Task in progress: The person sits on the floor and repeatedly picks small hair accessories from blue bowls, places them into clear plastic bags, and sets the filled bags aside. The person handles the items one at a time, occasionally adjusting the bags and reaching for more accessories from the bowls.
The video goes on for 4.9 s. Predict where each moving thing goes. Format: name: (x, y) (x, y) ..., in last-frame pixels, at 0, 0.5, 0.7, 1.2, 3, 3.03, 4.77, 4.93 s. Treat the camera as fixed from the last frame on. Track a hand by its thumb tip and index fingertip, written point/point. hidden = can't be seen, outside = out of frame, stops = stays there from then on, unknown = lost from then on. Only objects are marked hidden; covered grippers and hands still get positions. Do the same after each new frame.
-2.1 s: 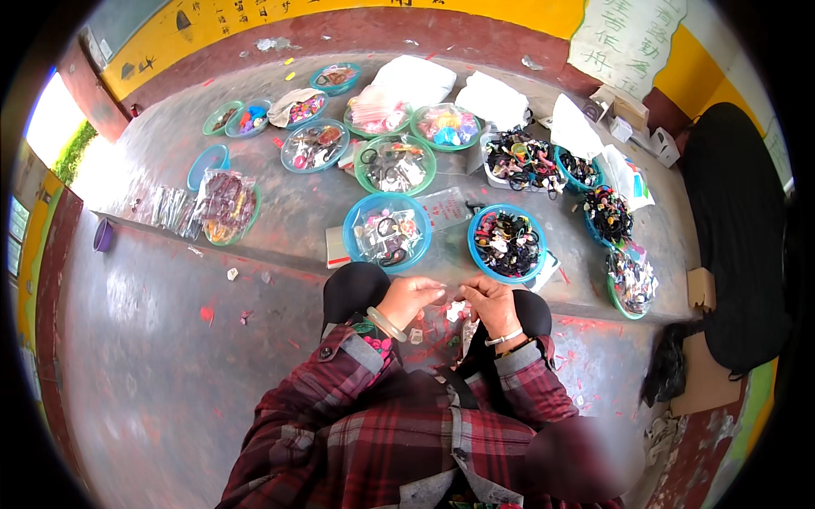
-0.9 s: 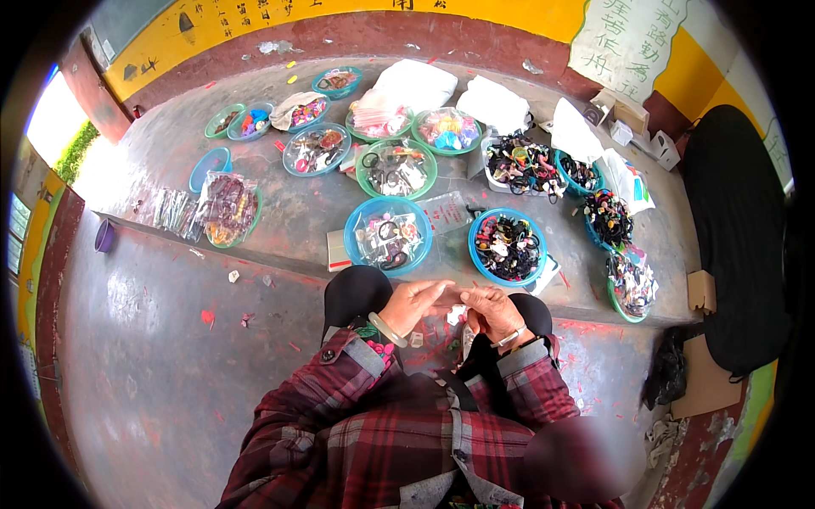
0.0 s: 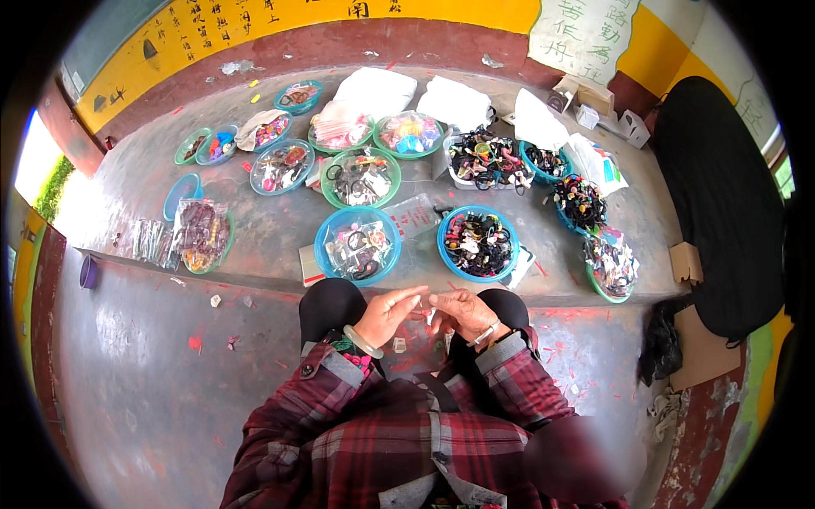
bunch of black hair ties with charms: hidden hidden hidden hidden (485, 259) (485, 260) (457, 263) (457, 269)
left hand: (414, 300)/(424, 286) (407, 293)/(414, 286) (407, 294)/(416, 287) (397, 284)/(405, 275) (406, 291)/(409, 286) stops
right hand: (436, 297)/(423, 306) (440, 292)/(422, 295) (440, 291)/(422, 295) (436, 297)/(429, 286) (483, 262)/(485, 260) (484, 260)/(486, 258) (471, 251)/(460, 241) (464, 259)/(456, 248)

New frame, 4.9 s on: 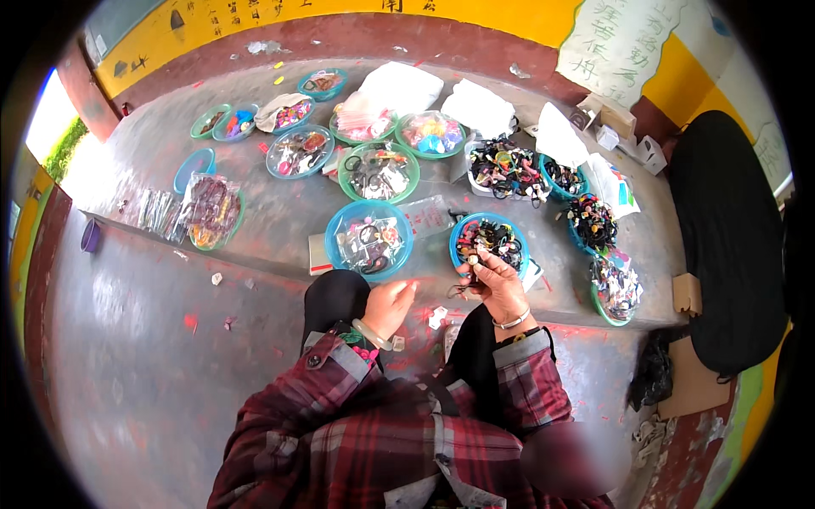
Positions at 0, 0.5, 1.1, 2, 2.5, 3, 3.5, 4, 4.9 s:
bunch of black hair ties with charms: (470, 275) (451, 293) (438, 296) (435, 305) (433, 311) (436, 294) (435, 295) (435, 303) (438, 309)
left hand: (413, 287)/(413, 287) (421, 292)/(421, 289) (421, 292)/(422, 290) (427, 300)/(430, 293) (429, 301)/(432, 300) (413, 281)/(425, 282) (408, 277)/(422, 281) (423, 294)/(429, 295) (425, 298)/(434, 299)
right hand: (478, 266)/(471, 254) (449, 296)/(443, 282) (443, 300)/(434, 287) (443, 308)/(438, 304) (445, 302)/(437, 295) (437, 310)/(449, 269) (443, 303)/(443, 295) (449, 298)/(445, 293) (440, 310)/(434, 301)

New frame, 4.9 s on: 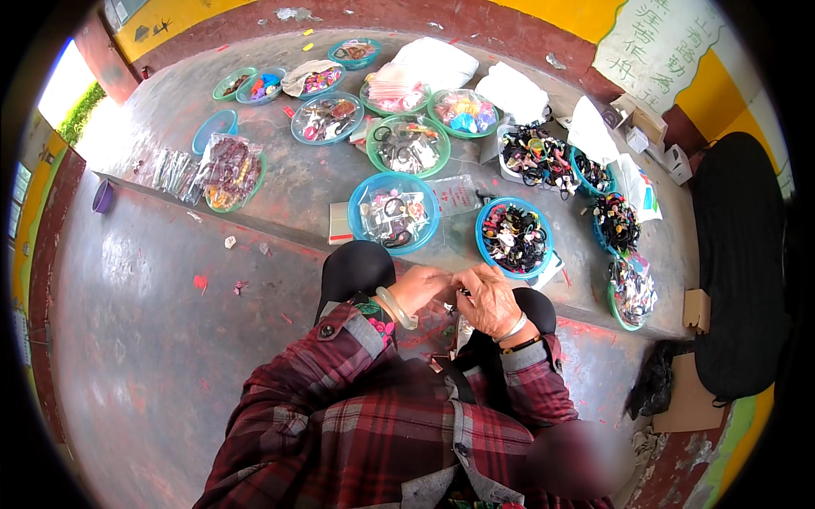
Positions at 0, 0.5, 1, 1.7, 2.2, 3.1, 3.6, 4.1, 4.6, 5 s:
small clear plastic bag: (450, 294) (449, 284) (447, 282) (450, 285) (450, 287) (452, 286) (452, 281) (447, 269) (453, 268) (457, 270)
left hand: (449, 278)/(457, 281) (445, 263)/(459, 265) (441, 258)/(455, 260) (446, 265)/(460, 270) (447, 266)/(460, 269) (449, 267)/(461, 274) (439, 259)/(454, 263) (433, 249)/(445, 247) (449, 270)/(456, 269) (448, 267)/(458, 269)
right hand: (464, 293)/(459, 283) (498, 272)/(496, 259) (481, 282)/(471, 264) (491, 281)/(478, 253) (474, 290)/(461, 259) (484, 290)/(476, 249) (483, 275)/(484, 248) (454, 289)/(451, 285) (455, 285)/(454, 285) (469, 271)/(468, 269)

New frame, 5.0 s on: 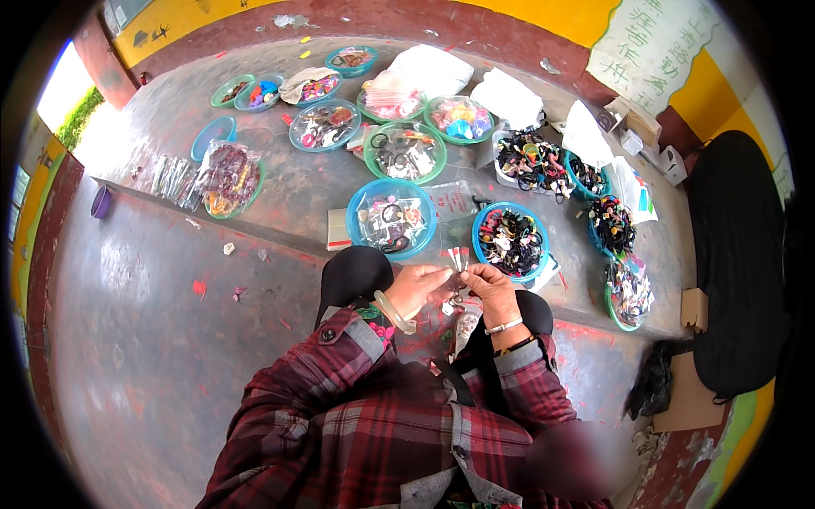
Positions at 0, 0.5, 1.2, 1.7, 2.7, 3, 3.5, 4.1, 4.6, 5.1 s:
small clear plastic bag: (455, 274) (442, 267) (441, 271) (442, 271) (455, 285) (454, 288) (451, 296) stops
left hand: (445, 270)/(455, 272) (430, 259)/(441, 258) (432, 259)/(438, 259) (432, 260)/(442, 261) (441, 270)/(453, 270) (443, 274)/(455, 273) (446, 289)/(452, 284) stops
right hand: (466, 274)/(465, 272) (466, 273)/(465, 277) (460, 282)/(461, 281) (460, 280)/(460, 276) (471, 272)/(467, 278) (470, 274)/(471, 268) (459, 286)/(459, 278) (458, 289)/(458, 283) (462, 283)/(459, 275) (457, 288)/(458, 281)

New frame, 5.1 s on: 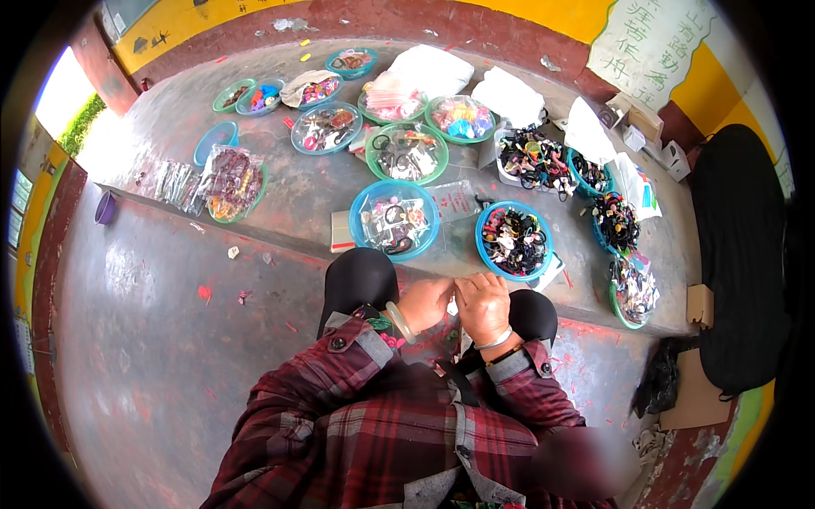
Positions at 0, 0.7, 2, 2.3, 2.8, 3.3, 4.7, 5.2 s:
small clear plastic bag: (453, 299) (457, 295) (453, 301) (457, 296) (447, 286) (411, 253) (437, 277) (453, 284)
bunch of black hair ties with charms: hidden hidden hidden hidden (442, 295) (407, 246) (440, 288) (458, 287)
thin red adhesive backing strip: hidden hidden hidden (463, 282) (482, 271) (519, 265) hidden hidden
left hand: (451, 291)/(456, 284) (451, 284)/(452, 281) (453, 291)/(458, 283) (452, 286)/(459, 282) (439, 268)/(451, 268) (416, 251)/(427, 246) (429, 261)/(443, 259) (442, 268)/(452, 264)
right hand: (461, 289)/(461, 281) (467, 284)/(464, 276) (463, 288)/(465, 288) (471, 284)/(471, 282) (499, 265)/(498, 263) (532, 266)/(533, 261) (516, 283)/(515, 266) (469, 274)/(469, 273)

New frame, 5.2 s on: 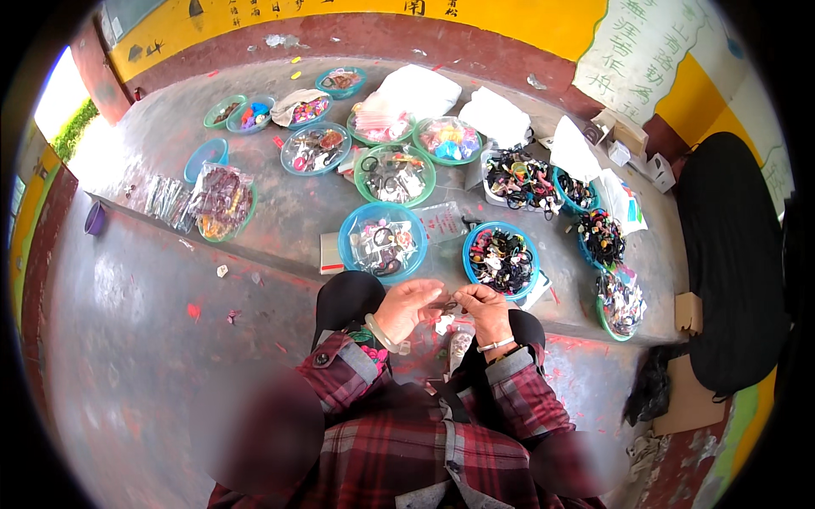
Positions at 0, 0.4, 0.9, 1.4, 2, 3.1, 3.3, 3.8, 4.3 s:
small clear plastic bag: (442, 305) (444, 313) (446, 317) (446, 317) (447, 314) (446, 318) (447, 315) (415, 263) (398, 243)
bunch of black hair ties with charms: (447, 308) (445, 319) (447, 323) (447, 322) (448, 317) (447, 322) (447, 320) (418, 270) (398, 252)
left hand: (431, 290)/(440, 286) (434, 294)/(443, 294) (430, 296)/(443, 294) (435, 298)/(444, 299) (439, 302)/(443, 304) (440, 305)/(442, 307) (436, 302)/(441, 304) (404, 254)/(408, 257) (393, 230)/(391, 229)
right hand: (457, 296)/(457, 295) (454, 301)/(451, 296) (461, 304)/(455, 298) (458, 309)/(450, 303) (449, 304)/(450, 298) (455, 303)/(452, 304) (460, 299)/(457, 300) (475, 286)/(466, 285) (464, 289)/(454, 295)

